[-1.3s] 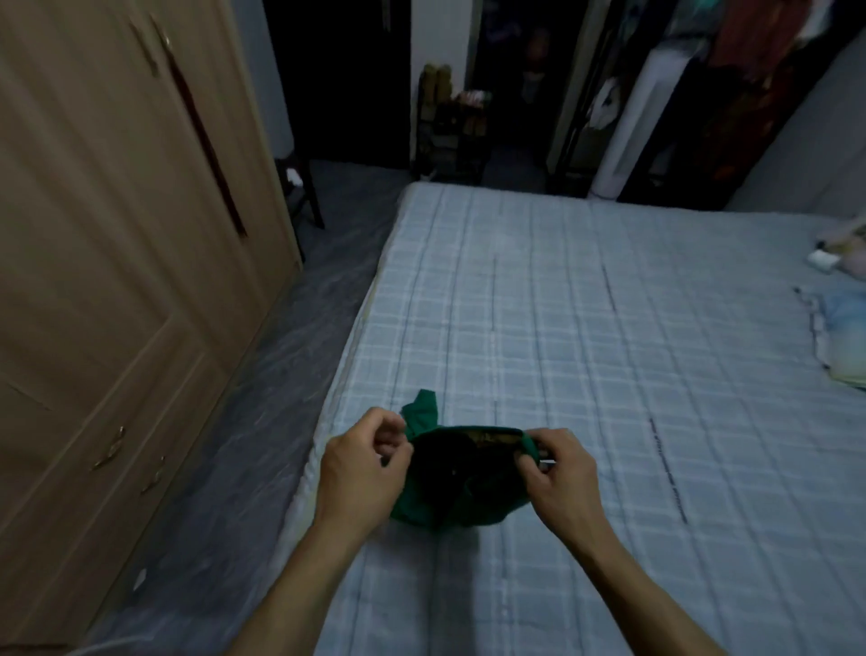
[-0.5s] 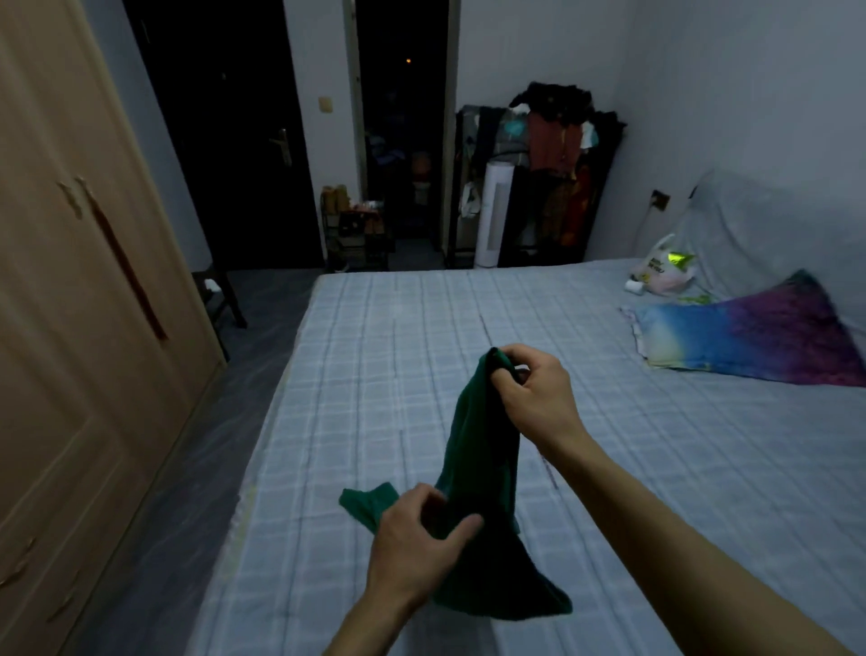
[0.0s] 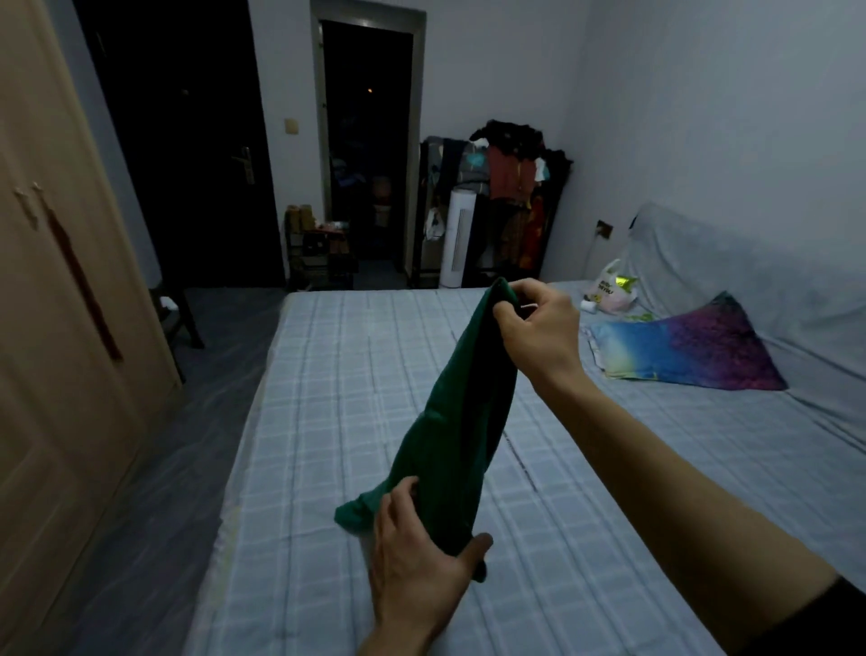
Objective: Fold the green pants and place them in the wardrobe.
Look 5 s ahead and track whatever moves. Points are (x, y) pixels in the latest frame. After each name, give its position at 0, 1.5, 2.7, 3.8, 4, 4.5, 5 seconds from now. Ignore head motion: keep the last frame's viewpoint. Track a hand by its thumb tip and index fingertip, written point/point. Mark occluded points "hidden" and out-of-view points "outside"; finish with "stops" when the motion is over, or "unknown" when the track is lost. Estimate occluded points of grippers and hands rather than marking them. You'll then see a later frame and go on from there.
green pants: (451, 440) (436, 357) (419, 405) (426, 405) (426, 412) (448, 479) (533, 514)
left hand: (496, 536)/(414, 473) (247, 206)/(251, 189) (381, 284)/(368, 284) (345, 368)/(310, 311) (346, 368)/(334, 331) (387, 336)/(387, 316) (469, 346)/(469, 326)
right hand: (501, 302)/(489, 296) (620, 219)/(601, 219) (438, 267)/(436, 277) (429, 280)/(420, 267) (446, 269)/(438, 258) (541, 322)/(534, 305) (618, 347)/(614, 329)

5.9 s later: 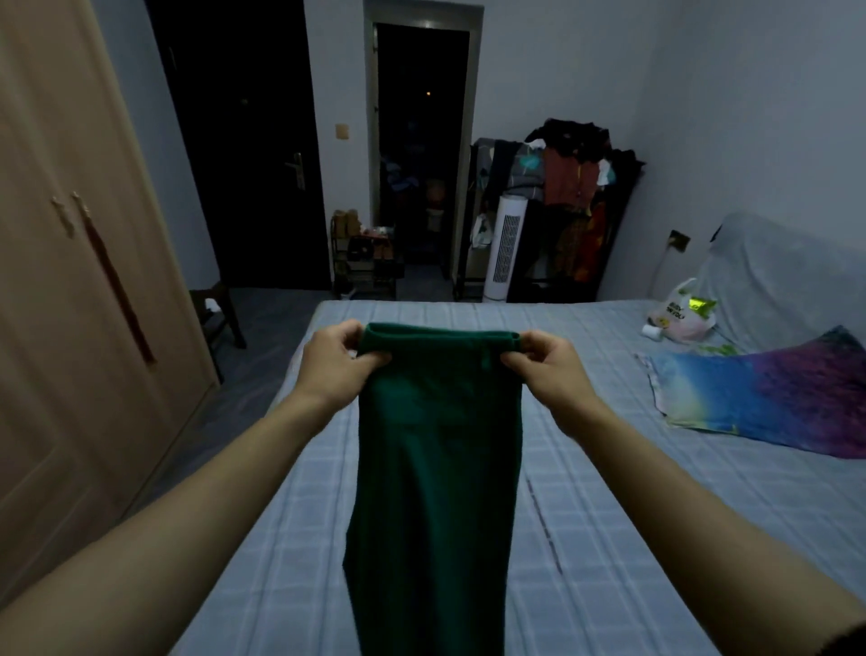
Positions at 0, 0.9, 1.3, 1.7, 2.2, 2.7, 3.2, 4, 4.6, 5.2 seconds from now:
green pants: (436, 494) (426, 607) outside outside (412, 601) (407, 565) (406, 582) (399, 603) (405, 609) (411, 532)
left hand: (385, 353)/(384, 342) (371, 642)/(365, 639) outside outside (370, 536)/(363, 530) (376, 484)/(368, 474) (398, 569)/(390, 543) (389, 598)/(383, 565) outside (370, 512)/(367, 511)
right hand: (504, 355)/(499, 349) (515, 613)/(507, 607) outside outside/(489, 652) (464, 528)/(461, 526) (455, 484)/(461, 469) (414, 577)/(422, 547) (421, 584)/(425, 551) outside (452, 516)/(450, 512)

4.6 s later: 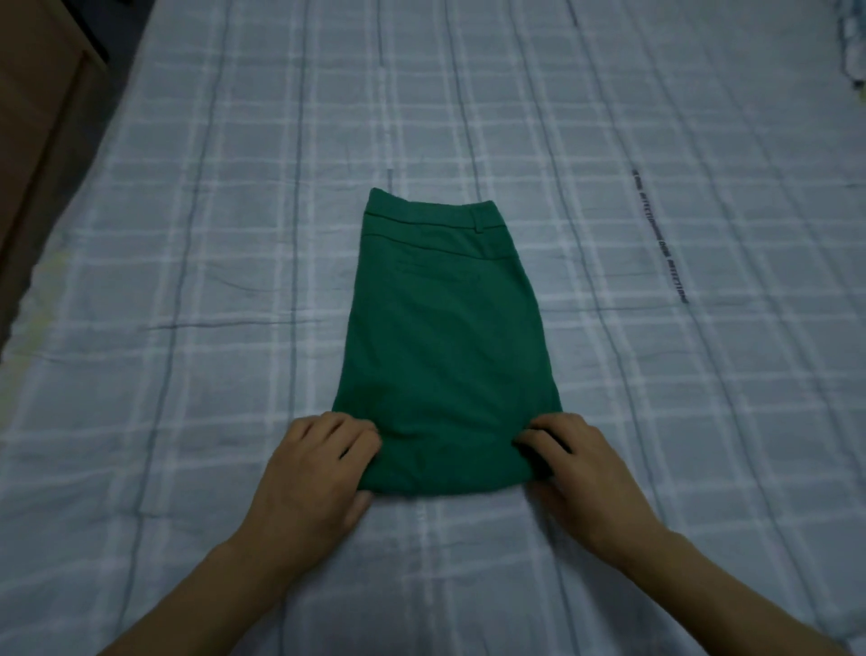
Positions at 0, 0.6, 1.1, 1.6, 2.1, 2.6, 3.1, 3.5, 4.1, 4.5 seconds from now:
green pants: (444, 352) (463, 209) (443, 218) (442, 229) (449, 164) hidden hidden hidden hidden hidden
left hand: (360, 506)/(372, 454) (360, 190)/(353, 185) (406, 258)/(393, 242) (372, 302)/(386, 255) (258, 246)/(274, 204) unknown
right hand: (542, 488)/(523, 443) (529, 203)/(527, 195) (478, 271)/(475, 250) (507, 306)/(498, 269) (566, 196)/(537, 180) unknown

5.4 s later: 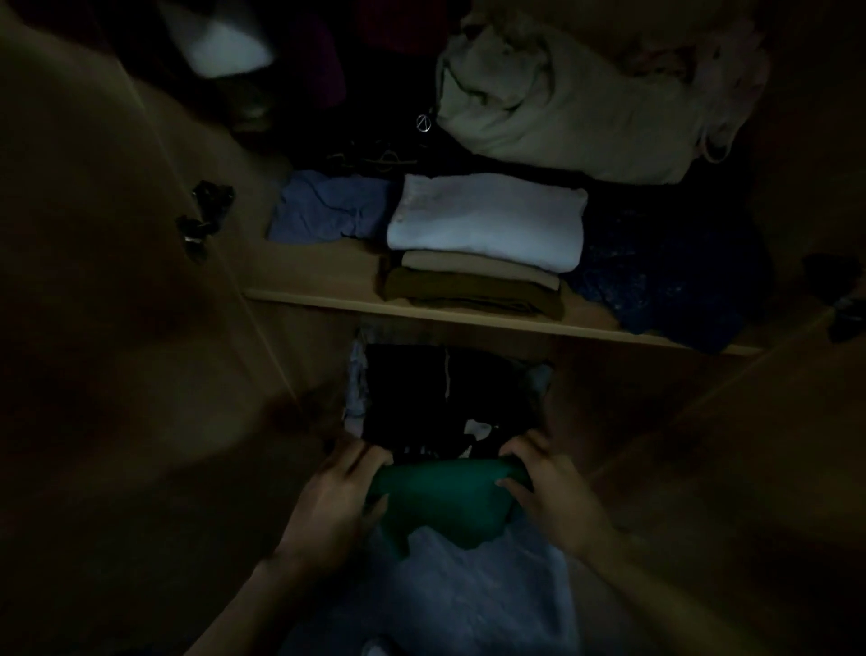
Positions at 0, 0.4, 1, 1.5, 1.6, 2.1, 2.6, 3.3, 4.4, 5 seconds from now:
green pants: (447, 500) (418, 446) (414, 470) (411, 438) (411, 426) (410, 414) (412, 413) (413, 424) (413, 424) hidden
left hand: (388, 505)/(393, 469) (384, 466)/(388, 440) (394, 469)/(397, 454) (391, 409)/(387, 396) (393, 397)/(385, 384) (404, 417)/(401, 393) (406, 415)/(403, 393) (408, 411)/(404, 382) (331, 462)/(321, 409) outside/(597, 581)
right hand: (499, 482)/(501, 460) (459, 447)/(456, 433) (446, 462)/(444, 456) (436, 403)/(440, 394) (435, 391)/(444, 380) (417, 415)/(423, 389) (418, 415)/(426, 389) (421, 427)/(429, 398) (399, 484)/(424, 401) outside

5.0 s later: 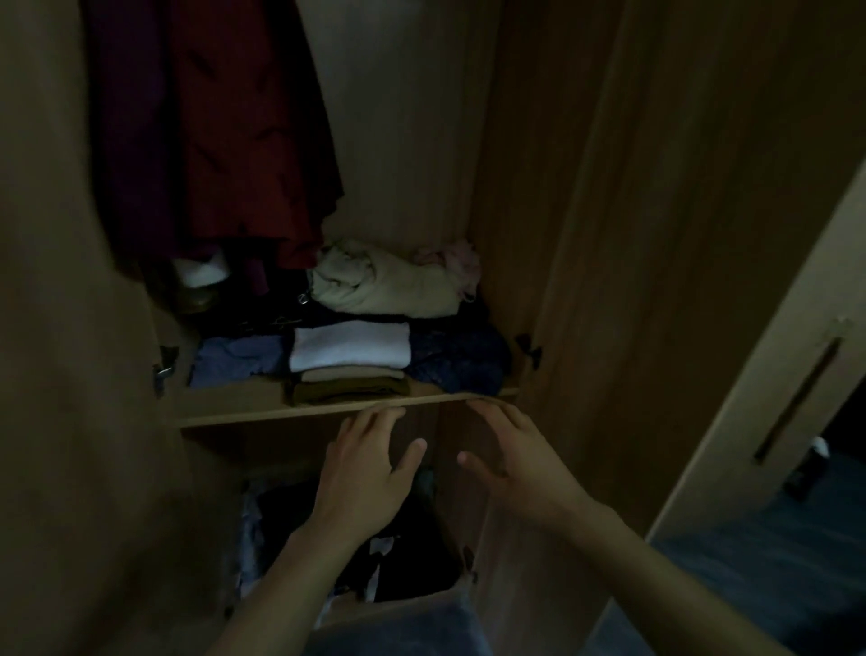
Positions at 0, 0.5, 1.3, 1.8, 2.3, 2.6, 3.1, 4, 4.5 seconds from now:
wooden wardrobe door: (649, 298) (649, 298) (679, 211) (629, 204) (560, 158) (531, 159) (506, 179) (504, 193) (519, 175)
left hand: (420, 435)/(408, 409) (629, 382)/(605, 349) (746, 354)/(716, 314) (685, 350)/(650, 298) (512, 308)/(474, 261) (459, 292)/(429, 245) (419, 278)/(398, 236) (404, 270)/(390, 235) (392, 265)/(365, 225)
right hand: (458, 449)/(470, 393) (712, 375)/(712, 324) (780, 312)/(806, 257) (666, 302)/(706, 239) (499, 277)/(541, 188) (458, 257)/(491, 154) (425, 257)/(446, 162) (417, 240)/(430, 163) (412, 255)/(421, 209)

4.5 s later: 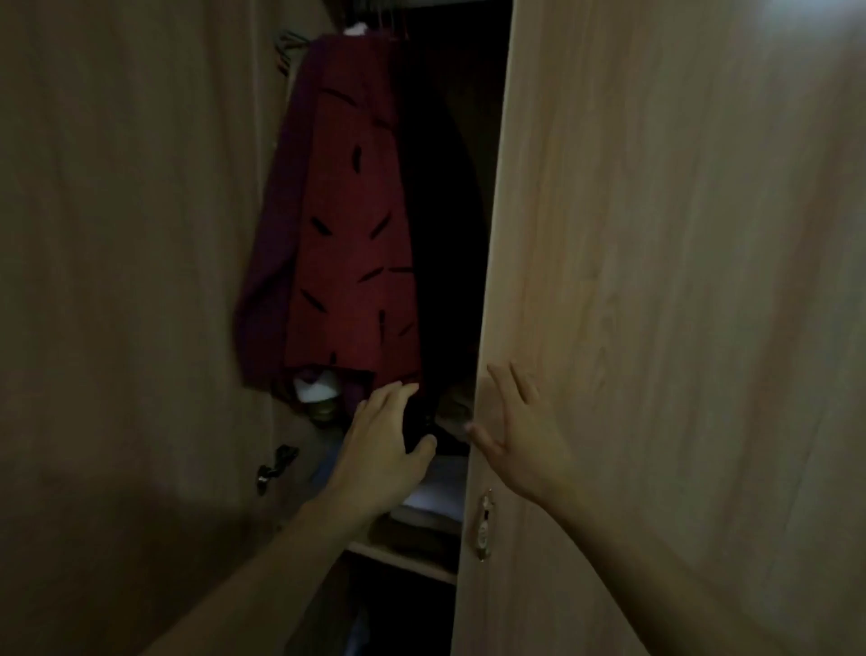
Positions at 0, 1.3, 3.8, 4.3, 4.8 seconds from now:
wooden wardrobe door: (122, 325) outside hidden (351, 279) (353, 274)
left hand: (432, 430)/(414, 376) outside unknown
right hand: (466, 419)/(496, 359) outside/(59, 372) (441, 385)/(508, 309) (486, 416)/(520, 319) (488, 421)/(528, 324)

